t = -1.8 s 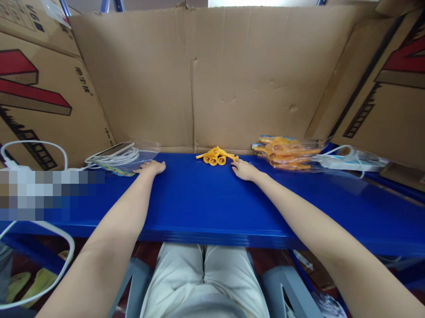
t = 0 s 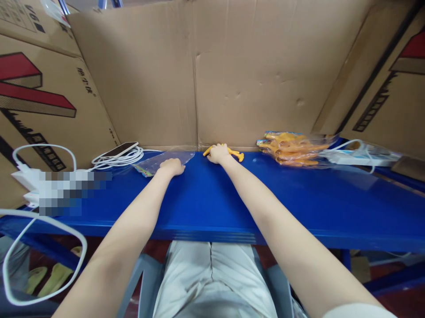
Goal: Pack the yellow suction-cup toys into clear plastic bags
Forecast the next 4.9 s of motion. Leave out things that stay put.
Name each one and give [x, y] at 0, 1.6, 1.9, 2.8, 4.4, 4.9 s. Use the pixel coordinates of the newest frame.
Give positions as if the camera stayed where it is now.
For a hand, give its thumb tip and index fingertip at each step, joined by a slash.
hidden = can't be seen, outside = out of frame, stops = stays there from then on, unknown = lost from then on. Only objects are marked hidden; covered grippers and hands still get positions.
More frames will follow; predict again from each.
clear bag with colorful header: [163, 163] hidden [172, 160] [178, 160] [209, 164] [216, 165]
yellow suction-cup toy: hidden hidden [240, 147] [216, 165] [208, 166] [205, 167]
right hand: [208, 156]/[211, 153] [247, 155]/[246, 151] [247, 151]/[246, 146] [225, 168]/[222, 164] [215, 170]/[217, 172] [214, 174]/[211, 169]

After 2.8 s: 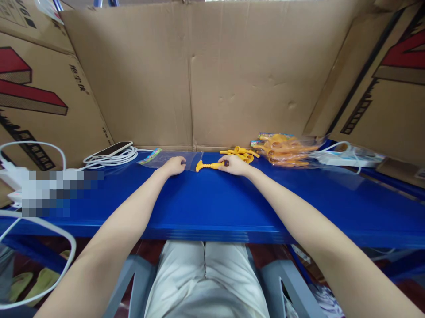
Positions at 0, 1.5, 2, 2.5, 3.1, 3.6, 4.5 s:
clear bag with colorful header: [171, 160] [202, 163] [209, 165] [213, 166] [209, 165] [207, 165] [211, 167]
yellow suction-cup toy: [210, 165] [203, 167] [200, 168] [202, 170] [198, 168] [187, 168] [187, 168]
left hand: [184, 165]/[186, 163] [179, 155]/[182, 161] [186, 155]/[190, 162] [196, 160]/[199, 164] [186, 153]/[196, 157] [187, 155]/[187, 164] [195, 164]/[195, 161]
right hand: [219, 169]/[217, 165] [208, 170]/[210, 172] [207, 174]/[205, 169] [208, 175]/[204, 170] [210, 175]/[205, 167] [215, 170]/[210, 166] [236, 160]/[238, 158]

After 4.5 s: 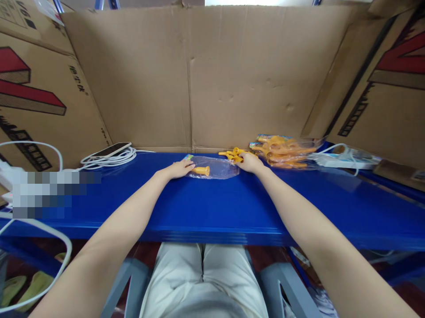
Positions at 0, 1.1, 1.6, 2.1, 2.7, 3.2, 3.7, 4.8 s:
clear bag with colorful header: [210, 168] [197, 164] [194, 162] [197, 164] [201, 167] [208, 171] [207, 170] [196, 165]
yellow suction-cup toy: hidden [232, 156] [234, 151] [225, 163] [208, 163] [208, 163] [203, 163] [191, 160]
left hand: [194, 165]/[194, 162] [183, 163]/[179, 168] [178, 161]/[177, 162] unknown
right hand: [235, 162]/[237, 159] [239, 161]/[240, 156] [240, 157]/[240, 153] [232, 165]/[228, 160] [215, 167]/[214, 162] [215, 167]/[215, 164] [211, 167]/[212, 164] [239, 155]/[236, 156]

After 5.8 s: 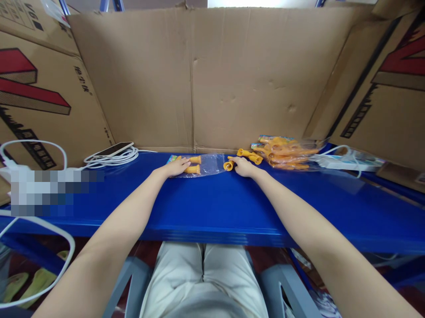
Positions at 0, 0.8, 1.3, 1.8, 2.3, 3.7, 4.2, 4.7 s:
clear bag with colorful header: [196, 166] [198, 166] [201, 174] [200, 172] [199, 170] [202, 171] stops
yellow suction-cup toy: [189, 170] [189, 170] [188, 176] [188, 175] [187, 174] [195, 176] stops
yellow suction-cup toy: [232, 163] [222, 166] [218, 165] [210, 165] [200, 164] [206, 165] [208, 165] [209, 167]
left hand: [192, 162]/[191, 159] [190, 162]/[192, 161] [192, 160]/[194, 167] [189, 155]/[193, 159] [183, 151]/[186, 155] [196, 163]/[195, 155] [200, 164]/[200, 158] [201, 164]/[200, 160]
right hand: [236, 166]/[227, 161] [225, 167]/[223, 166] [224, 167]/[222, 167] [217, 168]/[214, 165] [217, 166]/[213, 164] [209, 170]/[211, 170] [210, 169]/[214, 174] [213, 168]/[215, 175]

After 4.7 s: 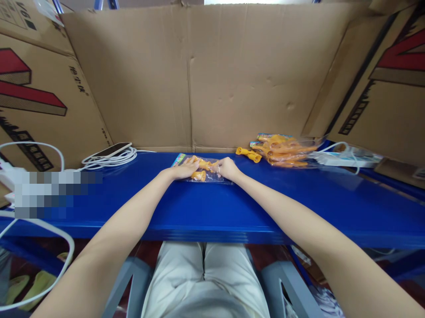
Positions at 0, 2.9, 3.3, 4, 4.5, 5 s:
yellow suction-cup toy: [251, 155] [214, 165] [211, 163] [201, 165] [197, 165] [197, 165]
right hand: [212, 167]/[214, 174] [220, 166]/[216, 163] [214, 167]/[210, 164] [214, 169]/[209, 172] [212, 170]/[204, 172] [221, 162]/[213, 162]

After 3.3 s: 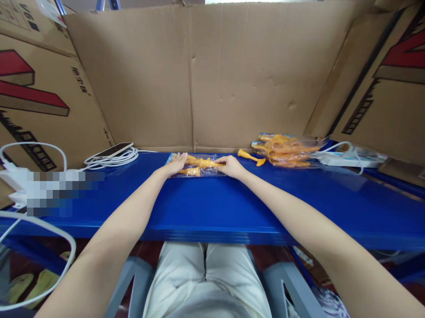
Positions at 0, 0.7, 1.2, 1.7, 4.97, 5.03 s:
yellow suction-cup toy: [212, 163] [202, 165] [198, 165] [198, 165] hidden hidden
yellow suction-cup toy: [252, 157] [252, 157] [252, 157] [252, 157] [204, 171] [204, 171]
right hand: [215, 167]/[212, 164] [216, 169]/[210, 172] [214, 171]/[206, 172] [222, 162]/[215, 162] [211, 170]/[213, 164] [211, 170]/[213, 164]

